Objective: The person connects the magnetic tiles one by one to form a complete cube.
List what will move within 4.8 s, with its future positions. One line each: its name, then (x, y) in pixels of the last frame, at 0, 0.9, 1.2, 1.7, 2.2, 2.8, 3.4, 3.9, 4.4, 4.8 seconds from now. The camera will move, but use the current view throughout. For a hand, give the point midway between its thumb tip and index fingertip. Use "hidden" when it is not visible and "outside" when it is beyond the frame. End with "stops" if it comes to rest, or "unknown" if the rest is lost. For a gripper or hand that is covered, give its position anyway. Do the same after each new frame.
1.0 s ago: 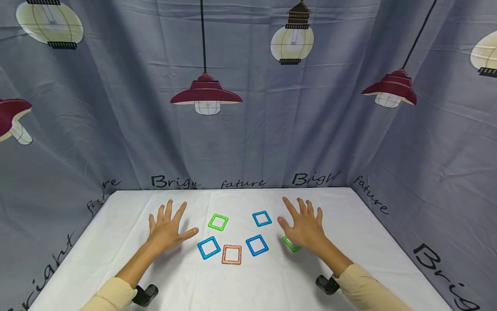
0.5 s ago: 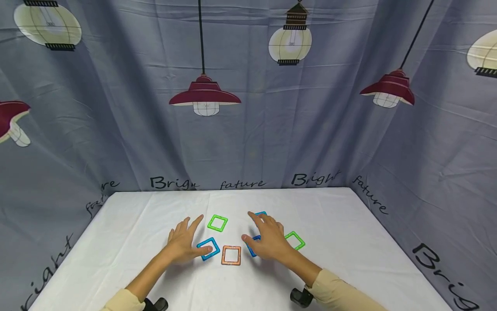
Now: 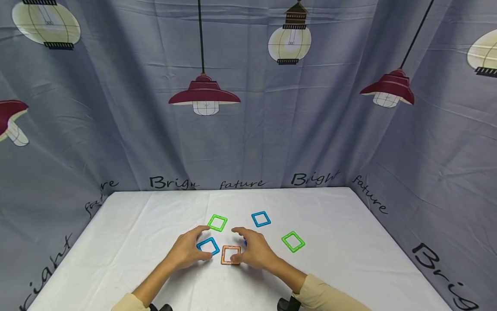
left hand: (217, 243) (213, 251) (212, 253) (211, 253) (211, 252) (214, 245) (218, 243) stops
right hand: (237, 244) (238, 257) (237, 253) (233, 252) stops

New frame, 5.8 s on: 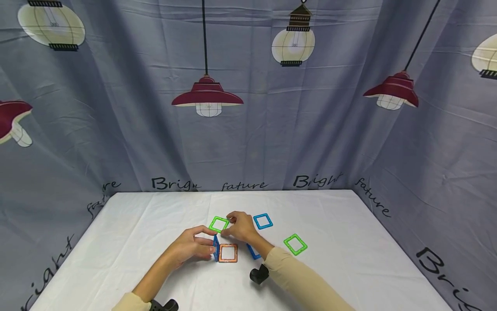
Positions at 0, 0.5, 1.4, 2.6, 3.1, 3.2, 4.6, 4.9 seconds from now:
green square magnetic tile: (219, 225) (219, 224) (228, 231) (230, 233) (229, 235) stops
right hand: (230, 226) (230, 227) (240, 232) stops

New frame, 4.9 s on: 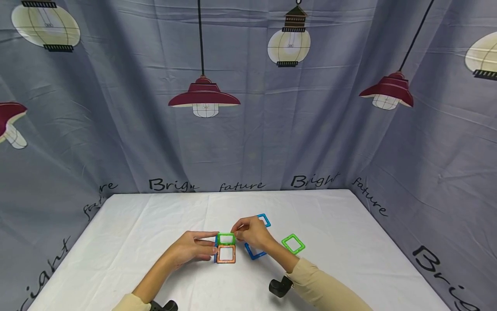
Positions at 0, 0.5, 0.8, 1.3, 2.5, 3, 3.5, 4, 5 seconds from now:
blue square magnetic tile: (255, 251) (255, 251) (255, 251) (255, 251) (253, 250) (250, 253) (247, 254) (245, 253) (243, 251)
right hand: (240, 234) (240, 235) (243, 231) (259, 237) (263, 252) (259, 254) (257, 256) (256, 256) (254, 252)

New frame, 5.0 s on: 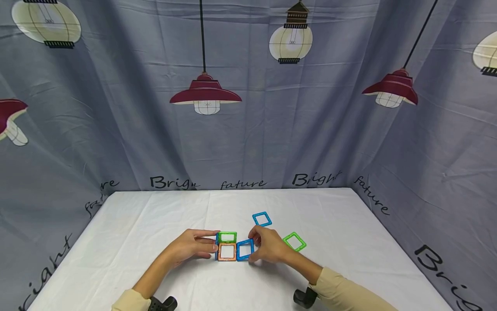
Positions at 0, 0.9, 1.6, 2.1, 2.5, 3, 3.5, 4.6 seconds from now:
orange square magnetic tile: (227, 252) (227, 252) (227, 252) (227, 251) (227, 252) (229, 250) (230, 247) (233, 244)
blue square magnetic tile: (217, 246) (216, 246) (216, 246) (216, 246) (217, 247) (218, 248) (227, 250) (232, 249)
blue square magnetic tile: (245, 250) (240, 247) (237, 246) (237, 246) (237, 245) (237, 241) (234, 232) (234, 230)
left hand: (224, 240) (224, 240) (224, 240) (224, 241) (223, 240) (221, 239) (226, 243) (235, 232)
right hand: (255, 250) (246, 244) (242, 245) (242, 244) (242, 242) (246, 242) (246, 232) (243, 235)

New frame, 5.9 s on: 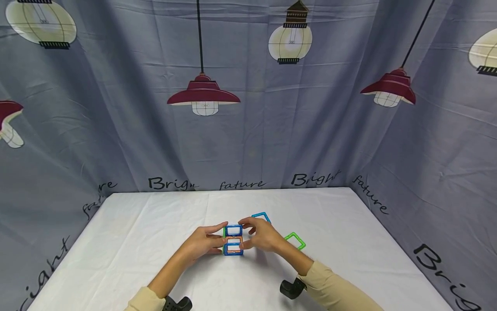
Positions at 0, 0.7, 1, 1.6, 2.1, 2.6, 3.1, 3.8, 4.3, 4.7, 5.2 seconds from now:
blue square magnetic tile: (261, 217) (261, 217) (261, 217) (261, 219) (261, 220) (257, 228) (254, 242) (252, 243) (250, 240) (247, 239) (244, 240)
right hand: (245, 236) (246, 234) (255, 217) (269, 216) (270, 220) (266, 229) (263, 243) (261, 245) (260, 240) (254, 235) (249, 235)

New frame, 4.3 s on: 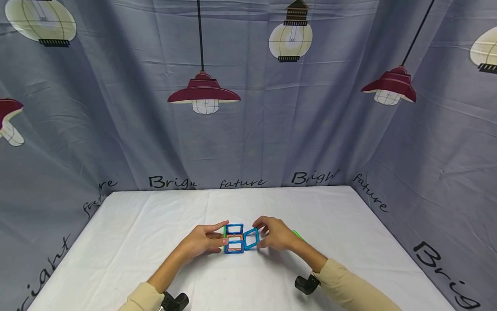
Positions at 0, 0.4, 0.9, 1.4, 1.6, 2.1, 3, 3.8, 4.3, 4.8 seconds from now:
green square magnetic tile: (297, 236) (297, 236) (297, 236) (297, 236) (297, 236) (297, 236) (297, 236) (294, 240) (293, 240) (286, 237)
right hand: (261, 238) (255, 234) (249, 233) (249, 234) (249, 234) (249, 234) (284, 225) (302, 242) (301, 243) (295, 240)

